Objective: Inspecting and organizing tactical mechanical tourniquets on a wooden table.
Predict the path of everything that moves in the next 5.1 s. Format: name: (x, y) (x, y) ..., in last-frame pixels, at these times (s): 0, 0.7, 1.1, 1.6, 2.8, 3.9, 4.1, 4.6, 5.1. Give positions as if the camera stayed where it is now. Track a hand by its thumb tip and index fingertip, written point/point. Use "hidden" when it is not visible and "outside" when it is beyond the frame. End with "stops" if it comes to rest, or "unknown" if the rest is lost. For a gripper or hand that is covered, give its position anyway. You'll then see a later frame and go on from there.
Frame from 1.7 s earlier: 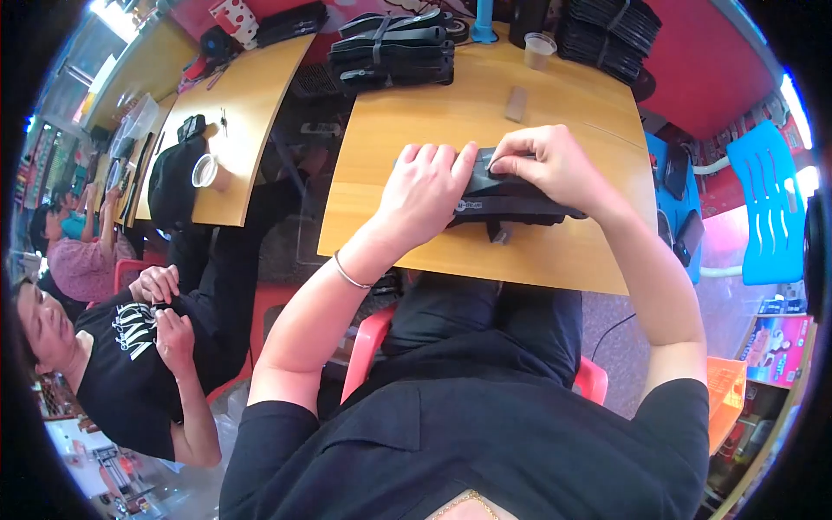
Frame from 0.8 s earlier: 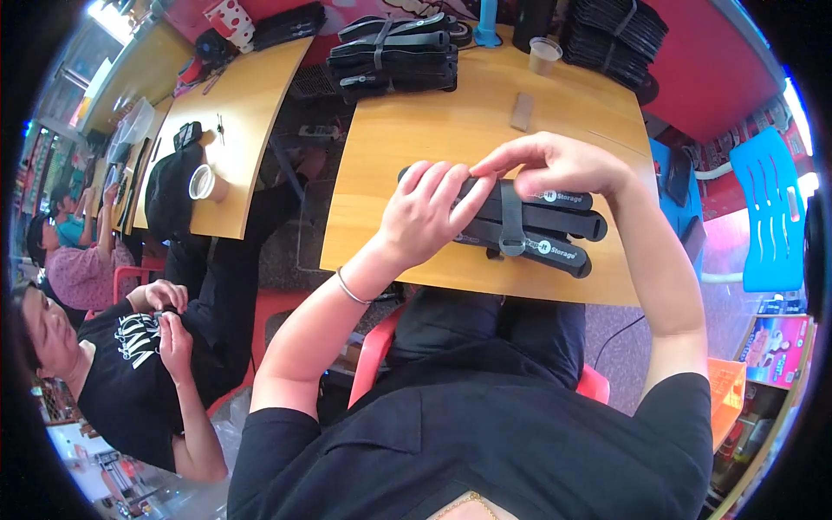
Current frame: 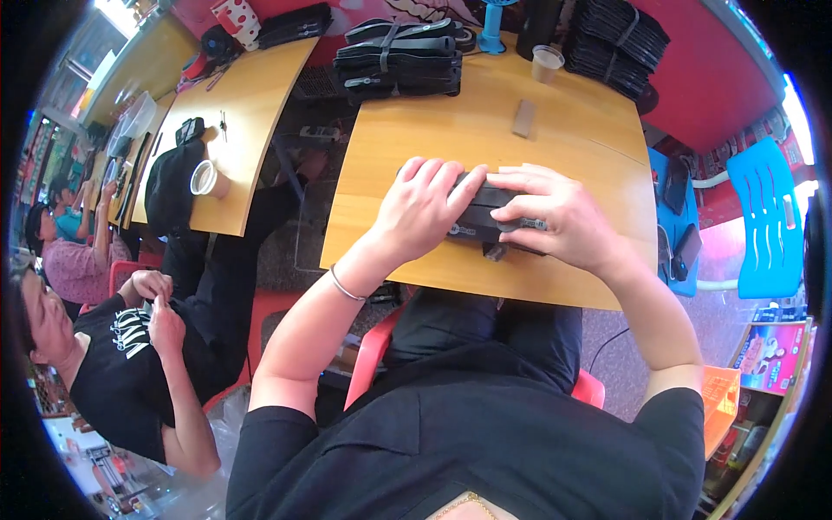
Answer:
bunch of gray and black straps: (484, 214) (511, 216) (417, 136) (442, 137) (454, 224) (419, 187) stops
bunch of black straps: hidden hidden (474, 154) (467, 183) (517, 216) (525, 194) (474, 177) (446, 178) (418, 91)
single gray-black hook-and-loop strap: (515, 191) (521, 152) (551, 174) (613, 223) (606, 252) (598, 238) stops
single gray-black hook-and-loop strap: hidden hidden hidden hidden hidden (525, 191) (518, 185) (499, 215) (583, 309)
left hand: (456, 201)/(483, 167) (465, 199)/(488, 169) (406, 198)/(381, 152) (412, 191)/(399, 134) (409, 247)/(404, 178) (450, 164)/(518, 144) (480, 143)/(494, 134) (471, 141)/(457, 130) (457, 85)/(426, 68)
right hand: (515, 238)/(511, 216) (561, 122)/(542, 131) (606, 163)/(596, 164) (655, 179)/(637, 178) (538, 200)/(521, 186) (542, 165)/(519, 130) (551, 188)/(519, 160) (511, 240)/(520, 233) (603, 330)/(594, 330)

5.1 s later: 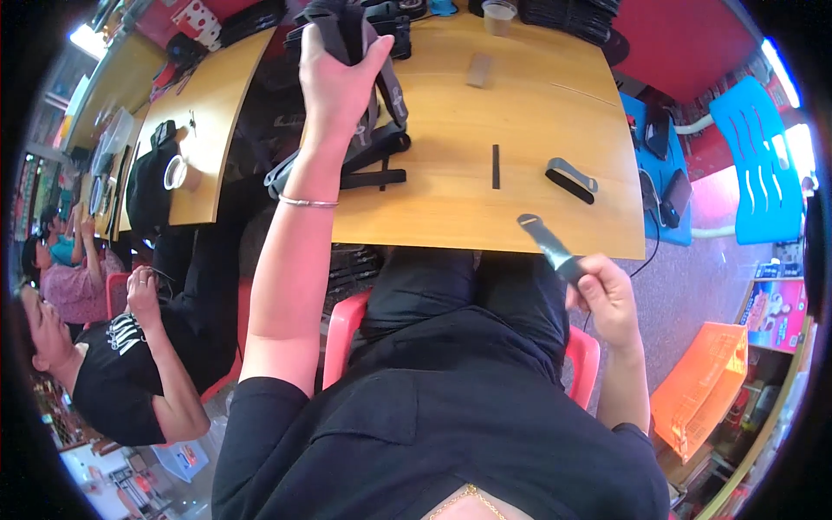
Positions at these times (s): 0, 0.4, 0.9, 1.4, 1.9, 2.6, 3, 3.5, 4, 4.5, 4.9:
bunch of black straps: (354, 52) (397, 40) (365, 89) (386, 179) (345, 184) (348, 77) (352, 110) stops
single gray-black hook-and-loop strap: (572, 179) (572, 179) (572, 179) (572, 179) (572, 179) (572, 179) (572, 179) (572, 179) (574, 185) (487, 231) (412, 157)
single gray-black hook-and-loop strap: (554, 251) (607, 225) (584, 149) (401, 108) (446, 83) (559, 121) (567, 127) (668, 174) (672, 220) (598, 188) (538, 150)
left hand: (386, 37)/(354, 28) (439, 31)/(407, 12) (349, 61)/(333, 40) (396, 192)/(374, 146) (294, 163)/(297, 147) (320, 62)/(304, 70) (297, 116)/(267, 105) (393, 190)/(386, 164) (560, 170)/(567, 146) (493, 144)/(503, 155) (414, 155)/(407, 140)
right hand: (580, 273)/(569, 274) (623, 238)/(613, 233) (599, 143)/(585, 134) (418, 138)/(422, 98) (432, 108)/(452, 88) (557, 133)/(553, 117) (565, 137)/(558, 100) (667, 177)/(664, 151) (669, 232)/(671, 209) (598, 192)/(590, 171) (525, 158)/(513, 134)

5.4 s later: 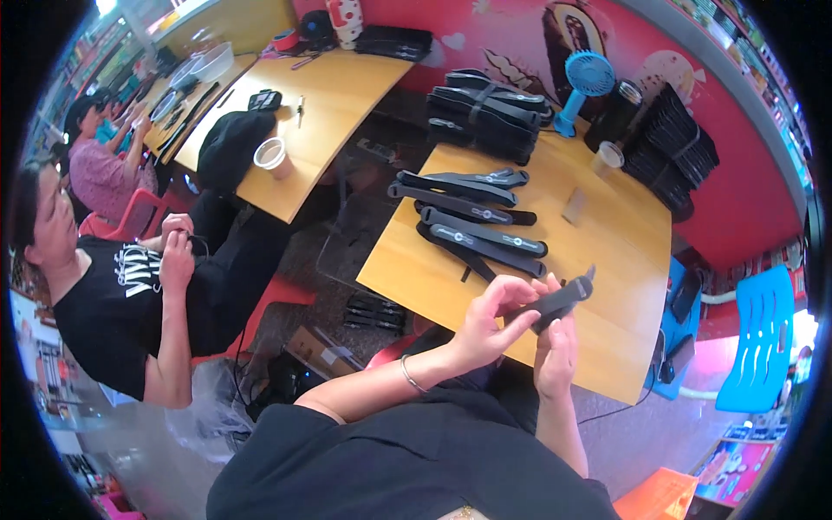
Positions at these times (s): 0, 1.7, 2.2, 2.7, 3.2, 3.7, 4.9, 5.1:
bunch of gray and black straps: (482, 242) (482, 242) (482, 242) (489, 234) (500, 235) (505, 233) (491, 231) (491, 231)
bunch of black straps: (462, 199) (462, 199) (462, 199) (477, 204) (499, 208) (497, 209) (476, 199) (476, 199)
single gray-black hook-and-loop strap: (553, 304) (607, 304) (564, 300) (587, 312) (593, 315) (595, 308) (544, 294) (536, 294)
single gray-black hook-and-loop strap: (569, 294) (618, 295) (577, 284) (602, 299) (605, 304) (609, 295) (554, 281) (545, 282)
right hand: (561, 315)/(555, 277) (607, 306)/(604, 288) (559, 308)/(551, 288) (582, 320)/(578, 300) (591, 321)/(589, 302) (598, 311)/(592, 292) (538, 315)/(536, 305) (529, 317)/(532, 306)

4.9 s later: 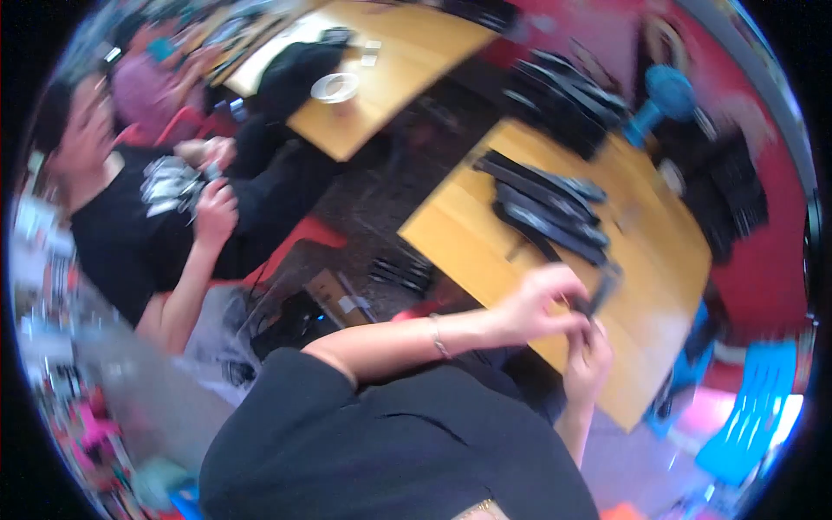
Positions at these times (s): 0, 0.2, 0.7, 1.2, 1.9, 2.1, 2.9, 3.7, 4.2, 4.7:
single gray-black hook-and-loop strap: (589, 302) (582, 299) (589, 323) (616, 338) (628, 351) (629, 364) (647, 360) (593, 301) (550, 319) (592, 315)
single gray-black hook-and-loop strap: (601, 291) (592, 290) (599, 309) (688, 367) (677, 368) (682, 378) (705, 356) (686, 371) (684, 322) (655, 327)
left hand: (581, 319)/(584, 300) (576, 311)/(582, 295) (574, 324)/(588, 317) (573, 310)/(572, 307) (590, 329)/(588, 325) (574, 336)/(582, 325) (632, 363)/(635, 353) (623, 233)/(632, 246) (617, 293)/(630, 305) (583, 330)/(599, 332)
right hand: (577, 320)/(577, 310) (569, 320)/(574, 311) (593, 320)/(580, 320) (695, 367)/(691, 350) (717, 372)/(713, 370) (728, 383)/(721, 378) (715, 365)/(695, 356) (697, 375)/(691, 363) (681, 334)/(691, 308) (629, 330)/(639, 332)

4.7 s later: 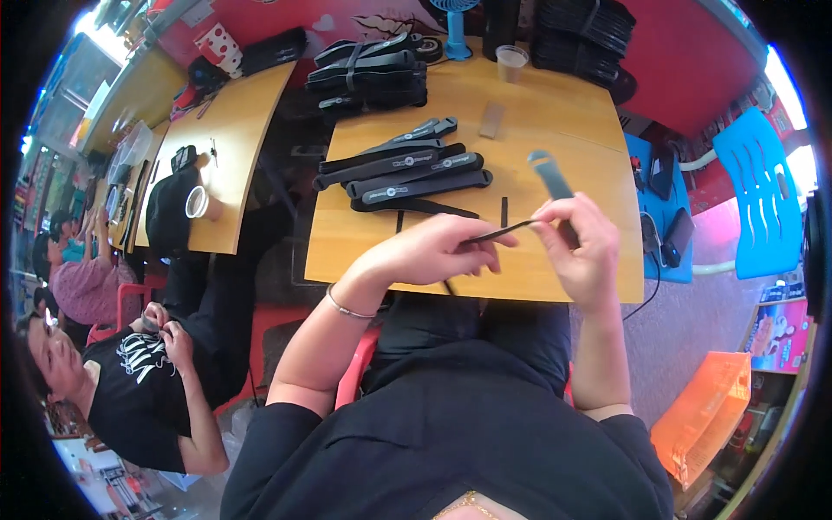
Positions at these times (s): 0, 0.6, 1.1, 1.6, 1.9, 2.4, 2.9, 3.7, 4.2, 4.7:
single gray-black hook-and-loop strap: (484, 238) (475, 226) (447, 255) (457, 248) (461, 247) (468, 241) (465, 240) (441, 240) (419, 241) (402, 240)
single gray-black hook-and-loop strap: (559, 201) (576, 243) (541, 235) (475, 234) (472, 232) (468, 234) (465, 240) (441, 240) (419, 241) (402, 242)
left hand: (487, 258)/(511, 247) (409, 202)/(420, 195) (450, 204)/(457, 185) (431, 206)/(473, 185) (448, 215)/(479, 191) (473, 222)/(490, 204) (452, 206)/(473, 211) (399, 189)/(422, 203) (352, 187)/(373, 200) (328, 184)/(343, 198)
right hand: (534, 225)/(543, 219) (564, 248)/(567, 245) (559, 241)/(541, 212) (494, 241)/(479, 247) (487, 241)/(474, 247) (484, 243)/(474, 246) (476, 250)/(472, 254) (476, 263)/(462, 280) (462, 266)/(447, 283) (462, 269)/(453, 273)

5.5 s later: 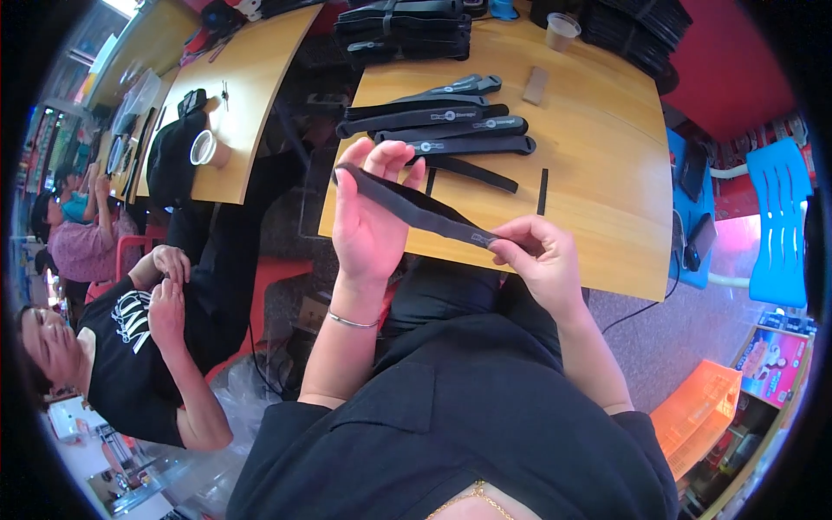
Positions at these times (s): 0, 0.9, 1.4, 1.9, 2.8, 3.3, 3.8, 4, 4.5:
single gray-black hook-and-loop strap: (422, 208) (427, 233) (408, 231) (386, 224) (395, 223) (390, 220) (394, 222) (382, 216) (383, 217)
single gray-black hook-and-loop strap: (422, 216) (427, 233) (408, 231) (386, 224) (395, 234) (389, 233) (394, 222) (382, 216) (383, 217)
left hand: (338, 168)/(369, 140) (414, 230)/(412, 210) (391, 227)/(389, 211) (345, 218)/(352, 207) (335, 213)/(343, 201) (334, 209)/(340, 202) (341, 208)/(341, 208) (333, 199)/(333, 200) (332, 202)/(323, 190)
right hand: (496, 242)/(499, 232) (483, 243)/(485, 230) (464, 236)/(469, 219) (459, 227)/(459, 219) (464, 237)/(457, 218) (460, 244)/(456, 226) (464, 226)/(466, 228) (449, 220)/(455, 218) (440, 223)/(448, 214)

